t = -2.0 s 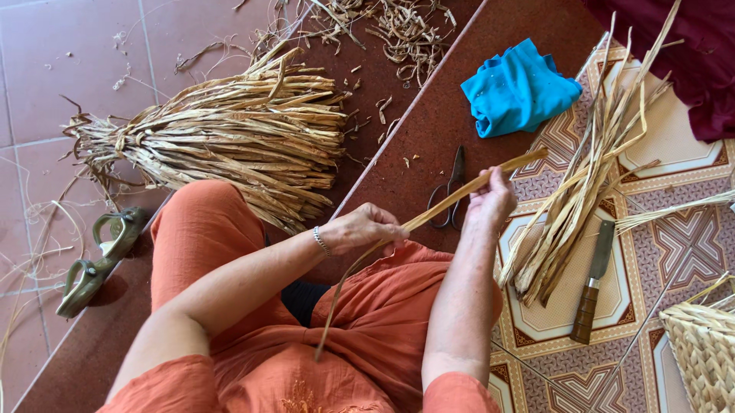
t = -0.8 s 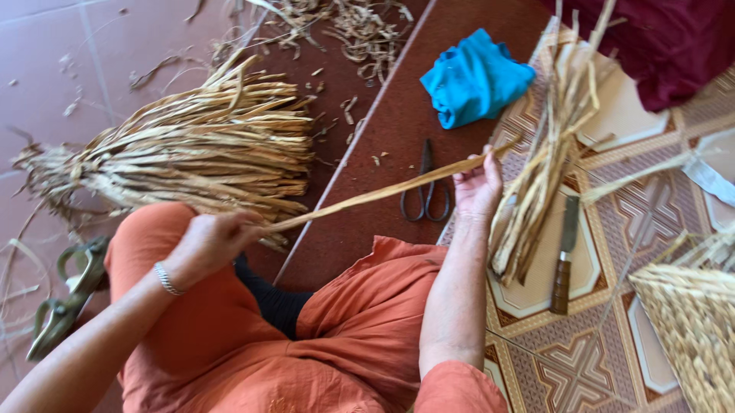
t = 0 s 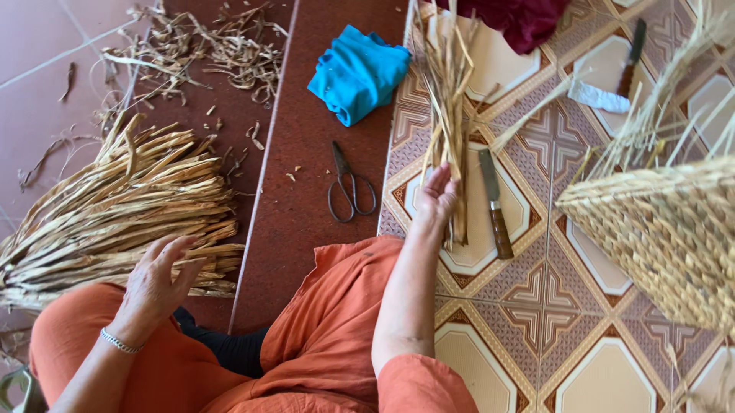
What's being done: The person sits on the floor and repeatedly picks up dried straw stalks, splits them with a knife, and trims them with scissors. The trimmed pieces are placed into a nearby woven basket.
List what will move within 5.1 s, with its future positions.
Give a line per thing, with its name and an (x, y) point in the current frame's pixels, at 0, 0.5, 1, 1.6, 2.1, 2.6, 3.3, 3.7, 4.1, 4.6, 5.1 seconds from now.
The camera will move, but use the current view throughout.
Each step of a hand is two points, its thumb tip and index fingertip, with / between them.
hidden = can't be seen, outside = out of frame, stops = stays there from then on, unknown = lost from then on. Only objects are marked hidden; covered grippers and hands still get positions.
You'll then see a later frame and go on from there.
black metal scissors: (347, 184) (347, 184) (347, 184) (347, 184) (347, 184) (347, 184) (345, 179) (345, 175) (318, 176) (249, 229) (253, 230)
dried straw stalk: hidden hidden (152, 259) (163, 248) (199, 275) (218, 257) (200, 263) (209, 269) (209, 268) (215, 264) (221, 255)
left hand: (201, 263)/(194, 237) (215, 255)/(212, 237) (217, 242)/(216, 240) (220, 210)/(213, 207) (265, 215)/(264, 213) (269, 213)/(270, 206) (243, 200)/(249, 196) (227, 199)/(232, 199) (221, 196)/(226, 196) (226, 197)/(230, 196) (230, 198)/(236, 200)
right hand: (462, 174)/(455, 163) (463, 185)/(446, 167) (382, 157)/(374, 156) (336, 160)/(330, 162) (287, 191)/(283, 185) (277, 205)/(278, 199) (348, 200)/(358, 180) (348, 197)/(362, 181) (310, 181)/(320, 165) (245, 238)/(246, 206) (246, 234)/(248, 213)

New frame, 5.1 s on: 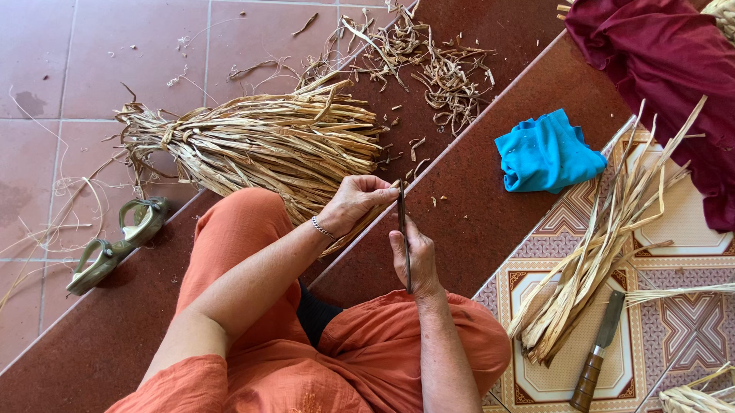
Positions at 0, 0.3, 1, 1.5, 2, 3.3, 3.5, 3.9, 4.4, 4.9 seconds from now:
black metal scissors: (404, 232) (429, 225) (460, 225) (473, 225) stops
dried straw stalk: (354, 229) (353, 234) (358, 229) (363, 253) (417, 254) (438, 294) (435, 296) (424, 297) (420, 266) (662, 246)
left hand: (394, 192)/(393, 194) (392, 191)/(396, 191) (402, 209)/(399, 189) (416, 223)/(410, 236) (427, 254)/(424, 265) (319, 326)/(315, 344) (296, 335)/(290, 355) (255, 338)/(257, 353) (235, 275)/(244, 262) (309, 144)/(320, 130)
right hand: (393, 230)/(396, 211) (415, 218)/(426, 210) (443, 229)/(459, 223) (427, 215)/(415, 208) (484, 217)/(472, 216) (570, 255)/(558, 251) (570, 256)/(561, 253) (573, 260)/(564, 258) (587, 257)/(572, 251) (624, 334)/(632, 329)

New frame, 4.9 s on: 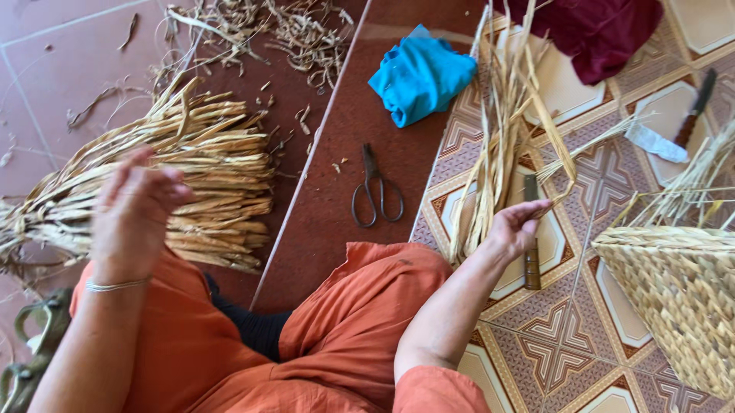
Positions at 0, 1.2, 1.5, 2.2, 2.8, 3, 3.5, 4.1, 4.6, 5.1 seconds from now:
dried straw stalk: hidden hidden (197, 211) (209, 216) (243, 218) (243, 228) (248, 230) stops
left hand: (145, 174)/(152, 153) (231, 166)/(237, 164) (254, 200)/(257, 202) (295, 188)/(291, 183) (325, 200)/(319, 191) (331, 201)/(327, 193) (326, 195)/(330, 190) (333, 200)/(331, 191) (326, 189)/(329, 190) (333, 200)/(331, 207)
right hand: (544, 211)/(548, 203) (490, 219)/(499, 219) (409, 167)/(412, 165) (323, 191)/(322, 185) (354, 179)/(349, 170) (346, 184)/(345, 175) (342, 183)/(347, 173) (347, 188)/(349, 182) (347, 185)/(342, 181) (349, 181)/(343, 185)

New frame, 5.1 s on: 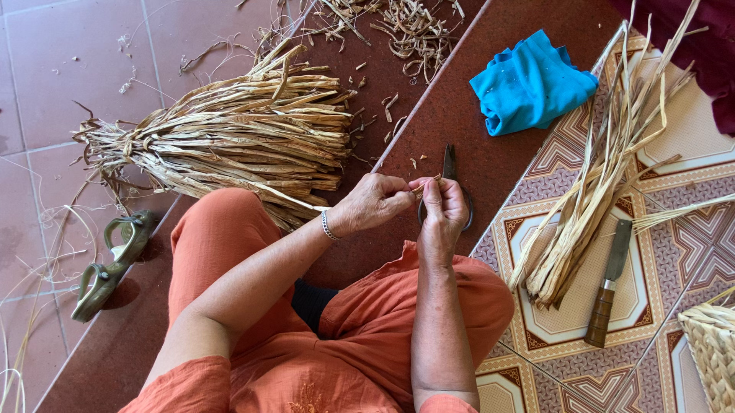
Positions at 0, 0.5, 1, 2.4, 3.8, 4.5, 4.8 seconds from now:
black metal scissors: (449, 169) (449, 169) (449, 169) (436, 194) (365, 223) (370, 238) (396, 225)
dried straw stalk: (322, 209) (368, 226) (423, 239) (347, 168) (362, 191) (377, 184) (388, 180)
left hand: (411, 196)/(405, 202) (425, 220)/(425, 233) (400, 248)/(399, 262) (290, 173)/(312, 163) (337, 168)/(339, 166) (323, 155)/(328, 153) (323, 165)/(330, 160)
right hand: (433, 181)/(425, 184) (508, 184)/(497, 187) (556, 192)/(545, 194) (440, 208)/(456, 198) (395, 219)/(389, 187) (383, 236)/(389, 203) (413, 230)/(407, 204)

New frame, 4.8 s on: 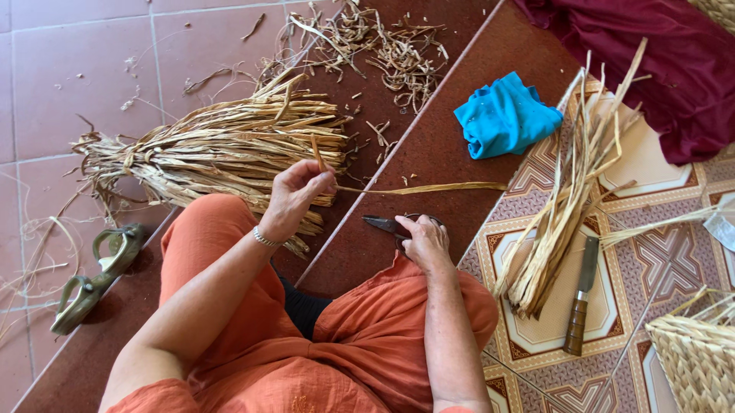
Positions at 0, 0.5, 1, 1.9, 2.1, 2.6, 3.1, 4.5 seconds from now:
black metal scissors: (394, 227) (408, 232) stops
dried straw stalk: (385, 192) (411, 231) (397, 241) (389, 269) (393, 267) (379, 278) (400, 273) (560, 239)
left hand: (326, 176)/(332, 172) (337, 266)/(351, 265) (419, 222)/(415, 215) (440, 240)/(432, 257) (421, 255)/(411, 275) (339, 301)/(324, 324) (296, 332)/(286, 353) (315, 206)/(325, 211)
right hand: (403, 243)/(398, 219) (482, 206)/(467, 205) (462, 195)/(461, 192) (487, 199)/(478, 199) (502, 204)/(494, 202) (519, 212)/(515, 211) (520, 214)/(514, 214) (534, 302)/(543, 302)

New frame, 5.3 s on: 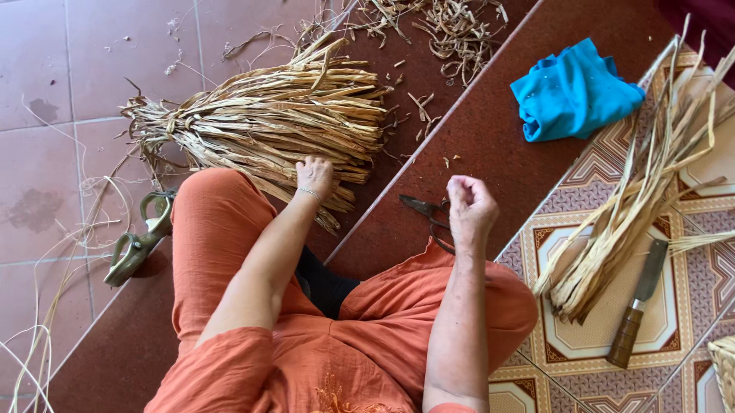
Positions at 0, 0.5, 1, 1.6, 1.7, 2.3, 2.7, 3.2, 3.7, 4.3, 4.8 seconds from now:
dried straw stalk: (276, 164) (314, 166) (356, 177) (348, 204) (345, 209) (341, 210) (342, 211) (348, 215) (345, 218) (356, 213) (370, 214)
left hand: (327, 179)/(328, 170) (375, 168)/(375, 165) (425, 185)/(426, 183) (442, 206)/(442, 198) (443, 208)/(443, 200) (435, 195)/(436, 199) (437, 195)/(440, 196) (438, 198)/(440, 193) (440, 198)/(438, 200) (448, 191)/(449, 198) (457, 213)/(450, 229)
right hand: (454, 180)/(455, 179) (419, 187)/(419, 181) (484, 190)/(486, 180) (472, 194)/(480, 186) (461, 193)/(465, 189) (455, 192)/(456, 186) (458, 193)/(460, 190) (452, 192)/(456, 189) (456, 185)/(452, 183) (467, 182)/(458, 176) (502, 179)/(488, 179)

